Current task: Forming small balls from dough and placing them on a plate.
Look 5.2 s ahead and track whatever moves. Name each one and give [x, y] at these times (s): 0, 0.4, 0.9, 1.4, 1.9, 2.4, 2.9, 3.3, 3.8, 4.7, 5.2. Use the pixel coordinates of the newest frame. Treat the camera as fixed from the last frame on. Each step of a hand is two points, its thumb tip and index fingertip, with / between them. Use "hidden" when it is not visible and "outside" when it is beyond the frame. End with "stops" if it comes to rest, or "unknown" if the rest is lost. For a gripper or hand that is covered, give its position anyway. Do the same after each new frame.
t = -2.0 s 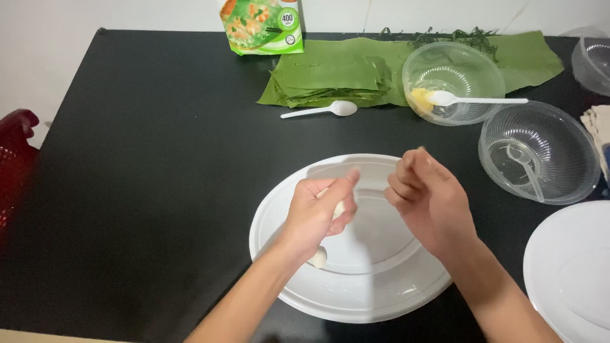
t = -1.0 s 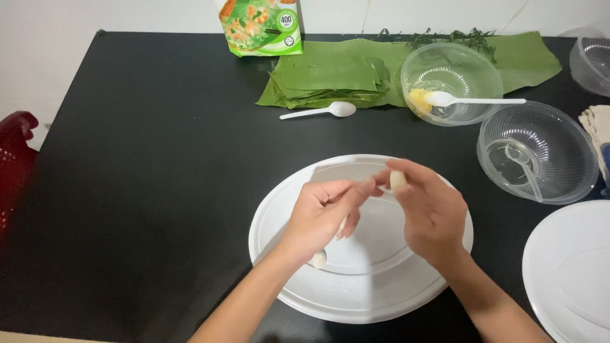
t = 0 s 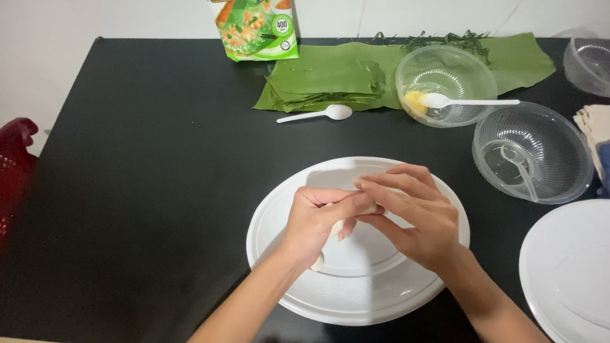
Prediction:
large lump of white dough: [337, 227] [334, 224] [339, 236] [335, 236] [306, 200] [295, 173] [307, 162] [324, 205] [347, 231] [346, 236] [340, 223]
small white dough ball: [370, 208] [365, 199] [374, 211] [372, 211] [372, 222] [326, 267] [330, 267] stops
left hand: [368, 194]/[376, 190] [364, 194]/[373, 188] [373, 198]/[388, 202] [371, 205]/[380, 195] [320, 158]/[334, 176] [292, 168]/[289, 152] [301, 149]/[309, 137] [319, 156]/[357, 178] [341, 173]/[374, 194] [364, 190]/[359, 244] [360, 184]/[360, 228]
right hand: [356, 214]/[359, 191] [354, 215]/[357, 184] [355, 221]/[364, 197] [356, 217]/[360, 193] [373, 228]/[373, 214] [325, 280]/[328, 265] [336, 272]/[342, 262] [360, 222]/[374, 195] [332, 252]/[358, 224] [349, 226]/[365, 236] [417, 162]/[376, 170]

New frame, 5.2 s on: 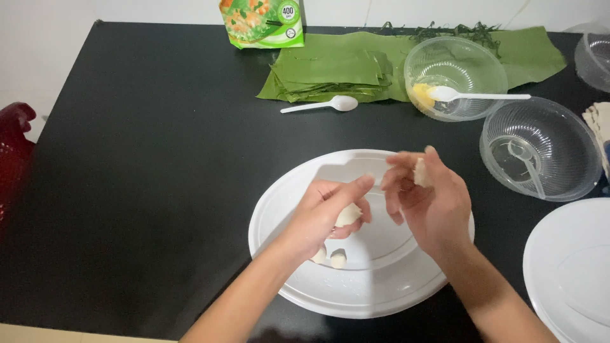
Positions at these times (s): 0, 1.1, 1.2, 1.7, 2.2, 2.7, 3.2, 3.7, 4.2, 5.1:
large lump of white dough: [348, 214] [338, 209] [338, 215] [344, 218] [344, 217] [346, 219] [344, 229] [344, 219] [345, 223] [349, 222]
small white dough ball: [420, 172] [411, 159] [404, 160] [390, 176] [375, 193] [366, 189] [386, 190] [371, 208] [376, 197] [382, 204]
left hand: [370, 175]/[368, 221] [357, 171]/[363, 209] [361, 176]/[371, 203] [380, 182]/[387, 182] [377, 183]/[381, 185] [374, 186]/[378, 180] [367, 190]/[388, 198] [371, 192]/[374, 196] [380, 189]/[386, 179] [378, 191]/[383, 186]
right hand: [429, 154]/[386, 161] [442, 150]/[392, 137] [421, 161]/[390, 134] [367, 195]/[358, 168] [363, 203]/[368, 166] [358, 200]/[363, 180] [373, 206]/[380, 176] [360, 214]/[364, 183] [364, 210]/[369, 182] [364, 212]/[363, 181]

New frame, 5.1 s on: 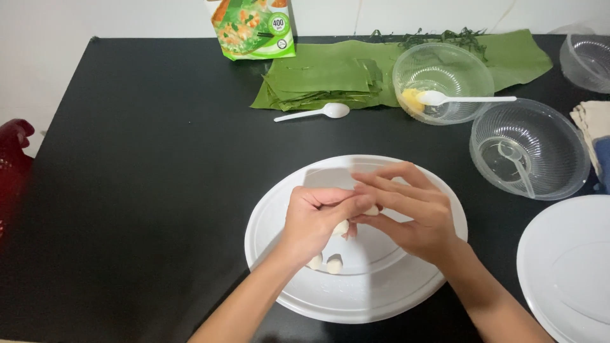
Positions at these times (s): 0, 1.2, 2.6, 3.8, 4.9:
large lump of white dough: [340, 228] [348, 235] [344, 240] [278, 182] [267, 167]
small white dough ball: [372, 209] [362, 203] [365, 207] [331, 218] hidden
left hand: [368, 197]/[372, 191] [376, 209]/[378, 217] [375, 212]/[378, 213] [254, 140]/[289, 150] [263, 146]/[269, 143]
right hand: [355, 217]/[352, 187] [352, 216]/[352, 188] [353, 212]/[353, 194] [333, 228]/[333, 207] [292, 249]/[280, 247]

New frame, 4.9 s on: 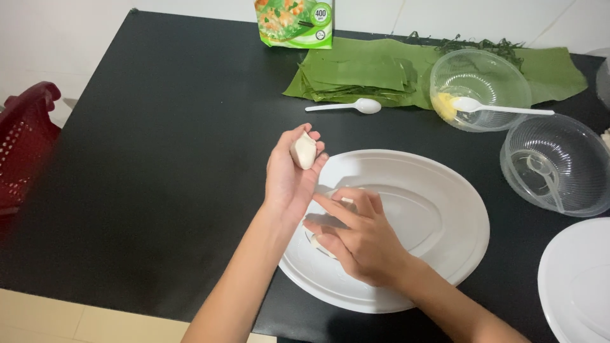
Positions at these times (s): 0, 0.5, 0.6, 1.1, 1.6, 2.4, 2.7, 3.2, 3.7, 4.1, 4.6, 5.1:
large lump of white dough: [304, 151] [306, 147] [314, 157] [373, 214] [369, 211] [382, 213] [361, 188] [352, 195] [364, 196] [368, 207] [366, 209] [373, 216]
small white dough ball: hidden hidden hidden hidden hidden [413, 200] [438, 168] [431, 165] [425, 162] [420, 160] [412, 173] [404, 186]
left hand: [303, 129]/[309, 127] [296, 119]/[315, 122] [301, 119]/[334, 125] [353, 157]/[399, 164] [351, 156]/[404, 177] [382, 170]/[403, 176] [376, 158]/[388, 174] [360, 148]/[355, 194] [381, 164]/[397, 173] [392, 171]/[403, 191] [404, 176]/[408, 176] [400, 188]/[407, 187]
right hand: [323, 232]/[308, 230] [368, 217]/[335, 212] [394, 209]/[368, 204] [356, 240]/[380, 210] [368, 211]/[383, 220] [440, 194]/[415, 214] [441, 148]/[413, 163] [445, 152]/[445, 186] [428, 164]/[408, 175] [431, 166]/[415, 140] [382, 191]/[387, 169] [391, 190]/[394, 171]

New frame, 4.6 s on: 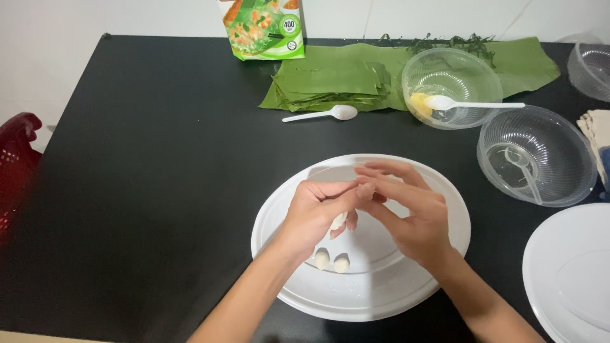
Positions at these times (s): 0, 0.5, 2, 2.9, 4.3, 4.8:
small white dough ball: [383, 180] [375, 195] [371, 194] [372, 206] [378, 205] [372, 197]
left hand: [372, 186]/[379, 184] [372, 197]/[380, 195] [364, 190]/[378, 187] [374, 194]/[370, 225] [373, 196]/[382, 193] [372, 203]/[376, 190]
right hand: [355, 201]/[357, 180] [364, 200]/[363, 182] [373, 209]/[366, 182] [365, 213]/[357, 188] [365, 222]/[367, 194] [363, 203]/[368, 188]

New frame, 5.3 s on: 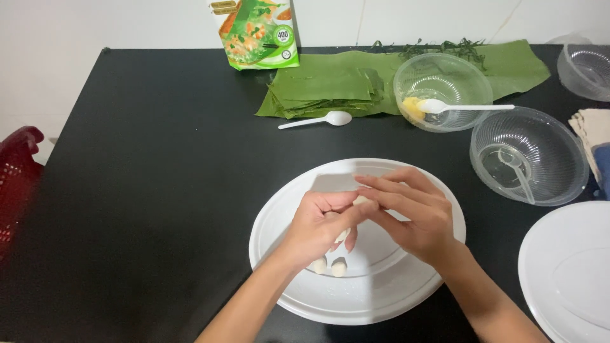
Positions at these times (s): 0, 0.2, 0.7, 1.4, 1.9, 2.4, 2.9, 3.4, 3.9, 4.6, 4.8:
large lump of white dough: [341, 233] [341, 233] [334, 231] [338, 232] [333, 228] [336, 229] [339, 230] [334, 226] [331, 226] [329, 222] [301, 204]
left hand: [368, 203]/[380, 202] [372, 200]/[384, 206] [364, 193]/[375, 206] [359, 197]/[379, 204] [365, 194]/[374, 189] [366, 200]/[373, 192] [365, 197]/[374, 204] [363, 189]/[373, 202] [357, 195]/[365, 192] [336, 170]/[355, 195] [288, 153]/[321, 184]

